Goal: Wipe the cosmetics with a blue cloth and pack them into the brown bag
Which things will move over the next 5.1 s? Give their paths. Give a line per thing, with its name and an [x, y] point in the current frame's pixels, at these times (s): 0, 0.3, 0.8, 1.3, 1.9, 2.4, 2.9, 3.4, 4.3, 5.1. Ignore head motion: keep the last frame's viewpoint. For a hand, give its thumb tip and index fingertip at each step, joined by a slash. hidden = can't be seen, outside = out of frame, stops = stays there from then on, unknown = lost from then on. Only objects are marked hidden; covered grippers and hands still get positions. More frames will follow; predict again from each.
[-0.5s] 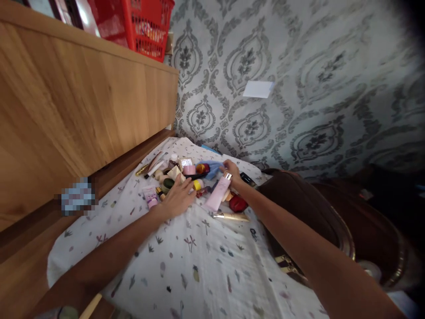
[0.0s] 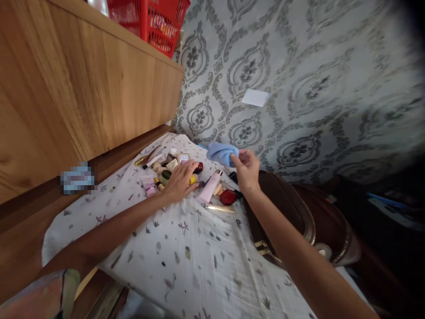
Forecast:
blue cloth: [222, 153] [206, 193] [211, 212] [245, 226] [212, 226] [235, 228] [239, 227] [235, 225] [224, 224] [215, 229]
red jar with rose-gold lid: [228, 198] [228, 198] [233, 197] [233, 221] [217, 226] [225, 221] [230, 222] [227, 225] [223, 220] [216, 223]
left hand: [197, 183]/[200, 165] [196, 185]/[206, 181] [201, 203]/[208, 204] [222, 214]/[231, 205] [213, 205]/[212, 211] [220, 212]/[222, 204] [215, 218]/[227, 227] [209, 210]/[224, 211] [221, 231]/[222, 209] [216, 209]/[212, 221]
right hand: [230, 154]/[233, 155] [225, 189]/[224, 183] [225, 194]/[235, 188] [226, 220]/[227, 212] [214, 241]/[222, 216] [223, 228]/[227, 212] [239, 217]/[226, 214] [234, 219]/[220, 217] [222, 229]/[224, 209] [219, 229]/[216, 215]

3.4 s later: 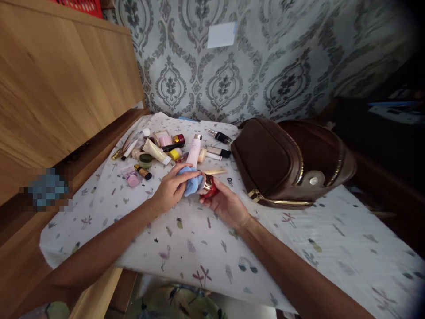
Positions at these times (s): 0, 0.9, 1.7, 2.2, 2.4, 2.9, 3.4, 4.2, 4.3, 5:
blue cloth: [192, 181] [188, 184] [181, 193] [186, 189] [183, 192] [193, 184] [194, 186] [187, 186] [186, 186] [193, 188]
red jar with rose-gold lid: [209, 186] [203, 182] [198, 188] [200, 190] [197, 192] [206, 186] [210, 184] [209, 183] [209, 183] [204, 194]
left hand: [186, 178]/[201, 173] [202, 193]/[202, 172] [191, 174]/[196, 188] [193, 179]/[201, 168] [190, 172]/[201, 173] [198, 191]/[209, 172] [198, 191]/[203, 163] [193, 181]/[196, 166] [193, 181]/[194, 165] [195, 186]/[201, 184]
right hand: [212, 177]/[201, 181] [201, 191]/[204, 172] [197, 192]/[197, 180] [202, 186]/[197, 185] [196, 194]/[195, 184] [204, 184]/[201, 181] [217, 174]/[201, 179] [203, 186]/[205, 176] [202, 187]/[203, 178] [196, 200]/[197, 185]

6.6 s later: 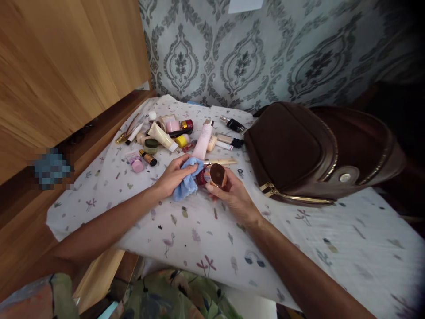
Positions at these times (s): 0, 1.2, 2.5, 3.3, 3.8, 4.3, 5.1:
red jar with rose-gold lid: [213, 176] [213, 174] [213, 174] [226, 170] [210, 176] [211, 177] [217, 172]
left hand: [203, 165]/[197, 165] [206, 174]/[197, 169] [206, 175]/[201, 170] [201, 177]/[205, 173] [197, 173]/[205, 161] stops
right hand: [205, 184]/[207, 170] [209, 180]/[221, 171] [220, 170]/[222, 176] [234, 165]/[221, 176] [218, 175]/[220, 171] [217, 177]/[215, 166] [210, 179]/[218, 169]

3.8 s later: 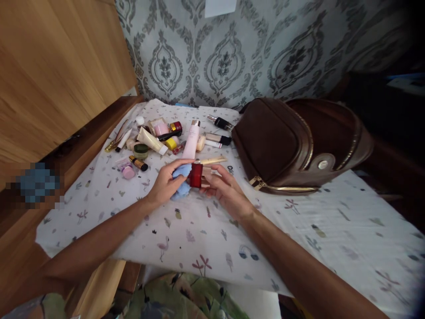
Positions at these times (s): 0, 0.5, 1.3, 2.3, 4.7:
blue cloth: [182, 178] [185, 183] [185, 182] [234, 149] [316, 171]
red jar with rose-gold lid: [199, 175] [199, 177] [204, 171] [291, 150] hidden
left hand: [186, 174]/[194, 162] [190, 171]/[197, 162] [187, 172]/[194, 163] [243, 152]/[254, 142] [323, 170]/[357, 171]
right hand: [205, 174]/[208, 170] [204, 176]/[203, 166] [198, 179]/[206, 168] [290, 158]/[286, 146] [302, 90]/[298, 89]

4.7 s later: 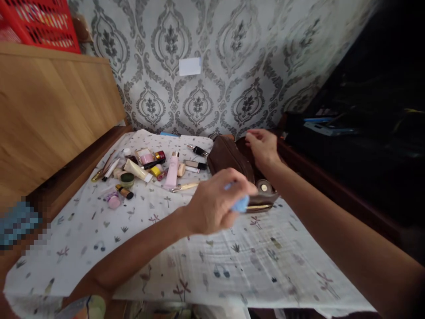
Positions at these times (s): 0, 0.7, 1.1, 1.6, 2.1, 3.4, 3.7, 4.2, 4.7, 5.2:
blue cloth: [239, 200] [179, 238] [153, 185] [154, 191] [153, 192] [154, 193] [154, 193] [149, 191] [155, 192] [164, 206]
pink tube with silver cap: [173, 170] [173, 170] [176, 164] [176, 202] [174, 202] [175, 202] [177, 200] [171, 204] [170, 204] [176, 196]
left hand: [240, 201]/[258, 200] [185, 242]/[196, 231] [153, 182]/[154, 176] [158, 181]/[164, 176] [159, 181]/[158, 187] [161, 183]/[163, 182] [162, 186]/[164, 182] [155, 181]/[159, 180] [162, 182]/[166, 185] [173, 200]/[175, 198]
right hand: [245, 135]/[243, 133] [171, 174]/[176, 179] [169, 172]/[174, 170] [175, 201]/[175, 202] [175, 211]/[175, 201] [174, 209]/[177, 194] [181, 213]/[178, 197] [173, 205]/[171, 207] [171, 204]/[168, 205] [170, 206]/[175, 213]

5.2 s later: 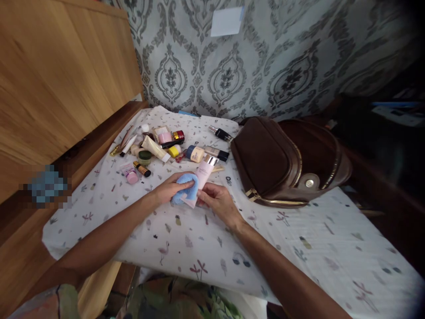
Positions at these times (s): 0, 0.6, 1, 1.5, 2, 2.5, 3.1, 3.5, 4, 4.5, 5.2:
blue cloth: [185, 188] [175, 187] [203, 182] [180, 190] [208, 184] [184, 195] [213, 187] [175, 190] [218, 191] [178, 186] [177, 177]
pink tube with silver cap: [200, 180] [196, 184] [214, 184] [207, 186] [220, 181] [205, 185] [221, 185] [202, 185] [201, 184] [201, 183] [208, 171]
left hand: [197, 183]/[196, 181] [183, 187]/[189, 179] [198, 185]/[212, 164] [175, 190]/[188, 177] [192, 189]/[213, 173] [185, 194]/[189, 178] [209, 193]/[214, 181] [176, 186]/[181, 177] [209, 195]/[218, 183] [181, 179]/[186, 171] [179, 170]/[181, 164]
right hand: [194, 189]/[197, 196] [210, 178]/[208, 175] [211, 182]/[211, 180] [226, 182]/[226, 182] [220, 186]/[216, 176] [219, 187]/[214, 176] [218, 188]/[216, 183] [220, 183]/[218, 185] [222, 182]/[219, 184] [214, 183]/[218, 188] [223, 179]/[223, 183]

